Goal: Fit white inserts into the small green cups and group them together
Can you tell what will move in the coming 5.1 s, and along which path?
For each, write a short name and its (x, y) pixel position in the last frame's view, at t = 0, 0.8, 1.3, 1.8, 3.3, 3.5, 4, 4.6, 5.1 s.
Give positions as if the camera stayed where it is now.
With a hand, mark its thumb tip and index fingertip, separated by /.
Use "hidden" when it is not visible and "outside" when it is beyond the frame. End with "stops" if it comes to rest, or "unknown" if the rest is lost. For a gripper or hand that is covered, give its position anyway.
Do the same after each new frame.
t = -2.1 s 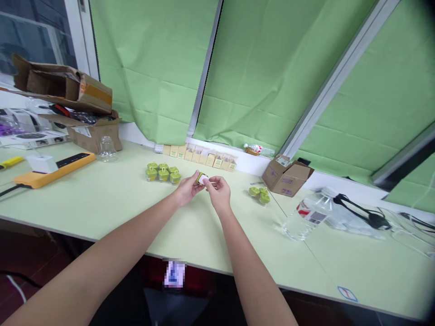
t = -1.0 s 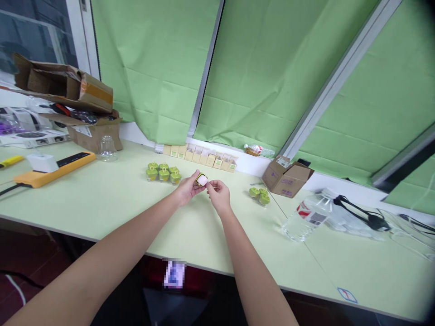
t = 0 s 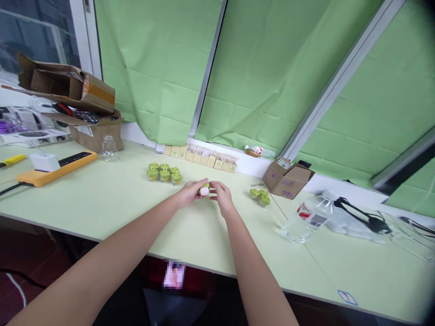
small green cup lid: (205, 187) (213, 186) (220, 184) (220, 184) (212, 184) (210, 185) (203, 189) (200, 192) (166, 184)
white insert: (204, 191) (212, 188) (216, 185) (216, 187) (209, 187) (206, 188) hidden hidden hidden
small clear cup: hidden hidden hidden hidden (200, 188) (200, 190) (200, 192) (199, 198) (167, 189)
left hand: (209, 179)/(209, 185) (214, 191)/(209, 187) (211, 186)/(208, 185) (209, 188)/(205, 185) (203, 195)/(205, 178) (205, 198)/(205, 180) (205, 199)/(207, 189) (202, 197)/(198, 193) (168, 187)/(167, 183)
right hand: (213, 183)/(209, 185) (215, 181)/(217, 188) (221, 181)/(218, 183) (221, 182)/(220, 183) (217, 178)/(216, 182) (214, 179)/(213, 183) (207, 185)/(204, 187) (206, 187)/(207, 188) (239, 176)/(239, 178)

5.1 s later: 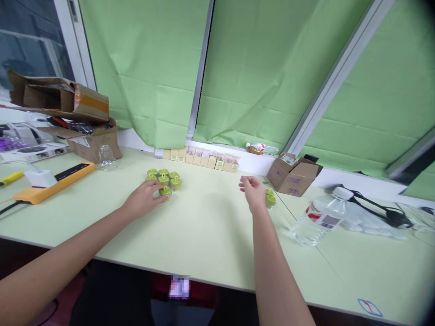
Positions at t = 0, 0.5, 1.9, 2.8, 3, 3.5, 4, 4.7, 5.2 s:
small green cup lid: (271, 198) (269, 196) (209, 198) (219, 192) (217, 193) (214, 198) (212, 200) (211, 196) (209, 194)
white insert: hidden hidden (207, 203) (220, 197) (219, 198) (218, 199) (218, 202) (217, 196) (220, 195)
small clear cup: (269, 205) (268, 202) (206, 204) (192, 193) stops
left hand: (167, 195)/(166, 189) (175, 193)/(172, 184) (217, 213)/(214, 195) (216, 201)/(222, 190) (217, 202)/(219, 193) (215, 202)/(223, 193) (215, 204)/(224, 197) (216, 203)/(217, 190) (215, 202)/(215, 190)
right hand: (241, 178)/(241, 180) (270, 193)/(274, 194) (212, 192)/(212, 194) (220, 196)/(217, 191) (219, 196)/(216, 194) (217, 195)/(215, 198) (216, 197)/(221, 204) (216, 194)/(216, 198) (221, 192)/(222, 196)

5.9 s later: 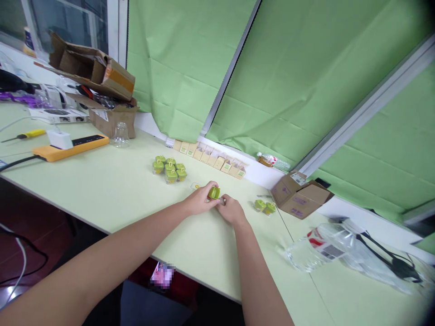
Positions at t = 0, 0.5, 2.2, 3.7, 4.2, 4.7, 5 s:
left hand: (219, 201)/(219, 190) (217, 198)/(221, 189) (217, 195)/(216, 185) (213, 201)/(214, 191) stops
right hand: (218, 201)/(221, 204) (217, 191)/(215, 191) (224, 187)/(223, 189) (220, 190)/(219, 190) (216, 196)/(212, 195) (217, 198)/(212, 201) (217, 195)/(212, 200)

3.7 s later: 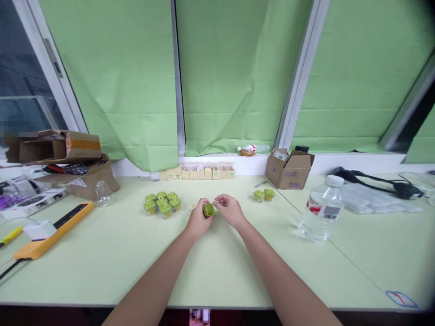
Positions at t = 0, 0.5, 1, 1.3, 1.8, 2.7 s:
left hand: (214, 216)/(210, 206) (212, 215)/(213, 205) (210, 217)/(215, 205) (211, 216)/(214, 203) (210, 208)/(209, 203) (204, 200)/(204, 204)
right hand: (215, 203)/(215, 202) (214, 210)/(210, 210) (215, 211)/(212, 216) (214, 209)/(211, 216) (213, 205)/(209, 205) (209, 206)/(207, 201)

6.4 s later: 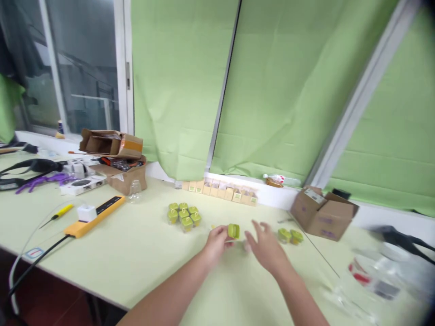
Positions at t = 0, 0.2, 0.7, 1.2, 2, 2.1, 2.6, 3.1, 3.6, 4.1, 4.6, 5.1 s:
small green cup lid: (233, 231) (231, 231) (231, 234) (232, 236) (230, 240) (229, 239) (229, 240) (223, 233) (226, 241) (230, 244) (238, 245) (242, 248)
white insert: (247, 245) (246, 243) (239, 240) (237, 242) (235, 244) (233, 245) (232, 244) (227, 235) (231, 242) hidden hidden hidden
small clear cup: (211, 229) (211, 229) (211, 229) (211, 229) (211, 229) (211, 229) (211, 229) (211, 229) (211, 229) (211, 229) (211, 229) (218, 235)
left hand: (232, 228)/(232, 231) (230, 227)/(229, 232) (230, 227)/(229, 231) (231, 229)/(230, 234) (231, 229)/(235, 234) (230, 229)/(235, 234) (230, 229)/(235, 234) (225, 223)/(230, 230) (229, 228)/(234, 236) (242, 252)/(239, 249) (243, 257)/(236, 237) (220, 235)/(221, 221)

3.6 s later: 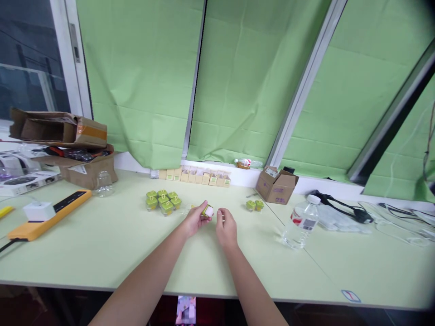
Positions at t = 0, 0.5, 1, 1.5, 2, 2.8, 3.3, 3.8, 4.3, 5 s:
small green cup lid: (205, 213) (209, 215) (215, 214) (218, 216) (221, 214) (212, 216) (208, 223) (188, 223) (156, 208) (156, 207)
small clear cup: (192, 208) (192, 208) (192, 208) (198, 211) (205, 215) (209, 223) (199, 225) (188, 227) (156, 213) (157, 213)
left hand: (207, 202)/(211, 209) (218, 219)/(216, 218) (219, 223)/(214, 210) (199, 210)/(200, 199) (202, 221)/(209, 201) (213, 235)/(213, 204) (210, 234)/(215, 206) (192, 228)/(192, 222) (160, 211)/(161, 204) (214, 221)/(216, 220)
right hand: (219, 212)/(217, 211) (216, 212)/(212, 213) (219, 211)/(220, 214) (223, 212)/(222, 215) (227, 211)/(225, 214) (220, 212)/(216, 213) (210, 218)/(206, 219) (217, 214)/(214, 220) (217, 215)/(213, 221) (245, 208)/(247, 200)

